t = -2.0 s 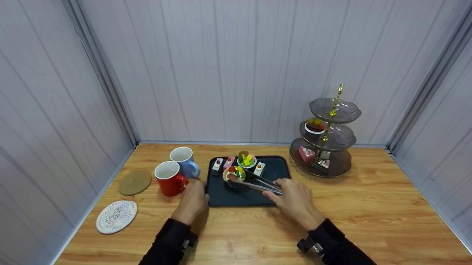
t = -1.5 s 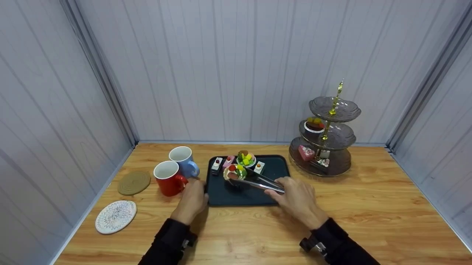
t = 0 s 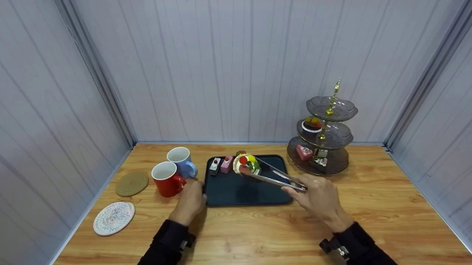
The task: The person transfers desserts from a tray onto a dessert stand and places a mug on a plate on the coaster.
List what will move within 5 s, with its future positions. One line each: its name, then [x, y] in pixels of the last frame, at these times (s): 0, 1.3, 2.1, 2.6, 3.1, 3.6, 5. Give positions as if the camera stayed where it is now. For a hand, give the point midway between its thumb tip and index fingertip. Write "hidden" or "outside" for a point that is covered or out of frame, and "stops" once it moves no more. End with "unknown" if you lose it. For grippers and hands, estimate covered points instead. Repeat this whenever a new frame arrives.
metal tongs: [275, 176] [305, 158] [327, 151] [339, 147] [350, 146] [359, 147] [355, 134]
cream cupcake with fruit topping: [246, 166] [278, 143] [299, 134] [312, 131] [324, 132] [332, 131] [338, 129]
right hand: [286, 184] [317, 166] [336, 160] [347, 159] [359, 158] [367, 155] [362, 143]

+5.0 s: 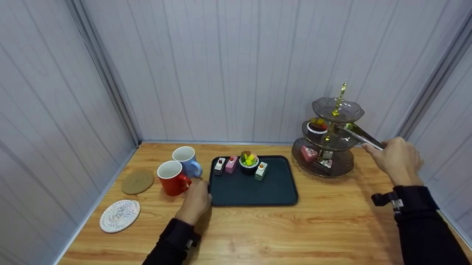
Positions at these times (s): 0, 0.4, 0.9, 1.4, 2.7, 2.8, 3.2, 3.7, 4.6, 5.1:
metal tongs: [361, 136] [359, 137] [360, 138] [362, 138] [358, 146] [356, 147] [347, 149] [331, 150] [301, 161] [290, 165]
right hand: [368, 145] [364, 145] [364, 148] [369, 151] [363, 157] [362, 158] [355, 160] [340, 160] [309, 168] [298, 170]

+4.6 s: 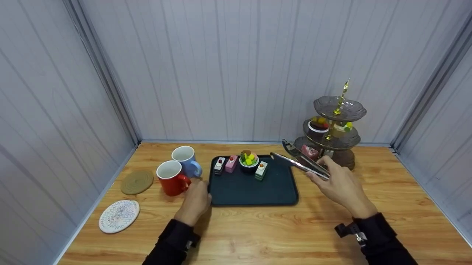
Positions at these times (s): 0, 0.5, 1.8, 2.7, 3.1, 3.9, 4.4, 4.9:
metal tongs: [302, 161] [290, 165] [272, 165] [270, 162] [269, 161] [265, 162] [265, 162] [269, 160]
right hand: [310, 169] [298, 170] [280, 168] [277, 164] [275, 163] [270, 166] [270, 167] [275, 163]

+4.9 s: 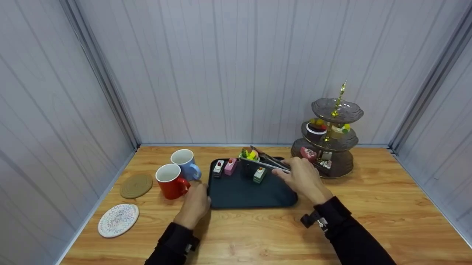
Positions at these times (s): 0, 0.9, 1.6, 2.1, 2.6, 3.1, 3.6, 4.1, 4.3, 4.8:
metal tongs: [268, 162] [279, 166] [290, 163] [301, 158] [312, 154] [323, 150] [335, 147] [345, 146] [348, 146] [354, 146]
dark cupcake with yellow and green fruit: [250, 158] [259, 157] [268, 154] [277, 148] [289, 141] [300, 138] [312, 135] [319, 133] [323, 133] [331, 134]
right hand: [273, 165] [285, 171] [296, 169] [306, 163] [318, 159] [328, 156] [339, 157] [347, 154] [350, 155] [357, 155]

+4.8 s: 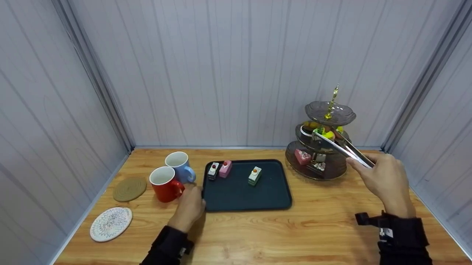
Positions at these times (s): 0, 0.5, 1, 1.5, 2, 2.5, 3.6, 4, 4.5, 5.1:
metal tongs: [347, 149] [349, 150] [349, 150] [349, 150] [351, 149] [353, 150] [351, 151] [338, 152] [325, 158] [313, 162]
right hand: [349, 157] [352, 159] [353, 161] [353, 162] [353, 159] [357, 158] [354, 159] [344, 160] [331, 164] [321, 168]

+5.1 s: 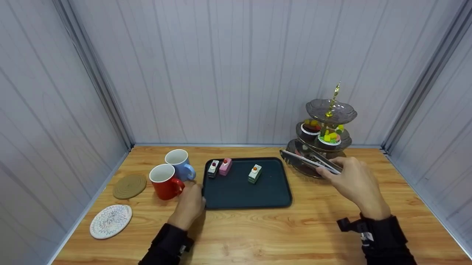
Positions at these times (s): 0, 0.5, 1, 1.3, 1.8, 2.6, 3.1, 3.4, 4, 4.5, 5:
metal tongs: [313, 160] [305, 164] [296, 169] [291, 172] [282, 179] stops
right hand: [321, 166] [313, 170] [304, 176] [299, 179] [291, 182] [284, 186] [282, 187] [284, 186] stops

